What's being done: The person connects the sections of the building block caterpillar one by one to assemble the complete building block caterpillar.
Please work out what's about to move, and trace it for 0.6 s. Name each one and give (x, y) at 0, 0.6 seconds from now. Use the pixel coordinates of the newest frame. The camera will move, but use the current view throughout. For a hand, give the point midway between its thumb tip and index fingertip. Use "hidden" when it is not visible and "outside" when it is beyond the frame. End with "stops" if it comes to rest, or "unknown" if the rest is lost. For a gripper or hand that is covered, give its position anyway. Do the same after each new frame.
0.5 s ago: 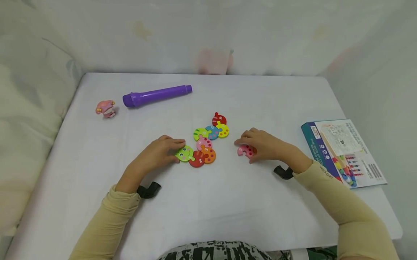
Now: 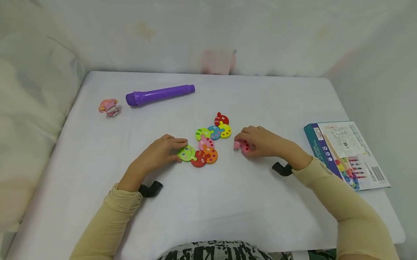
pink spotted caterpillar block: (243, 147) (228, 110)
right hand: (236, 147) (220, 113)

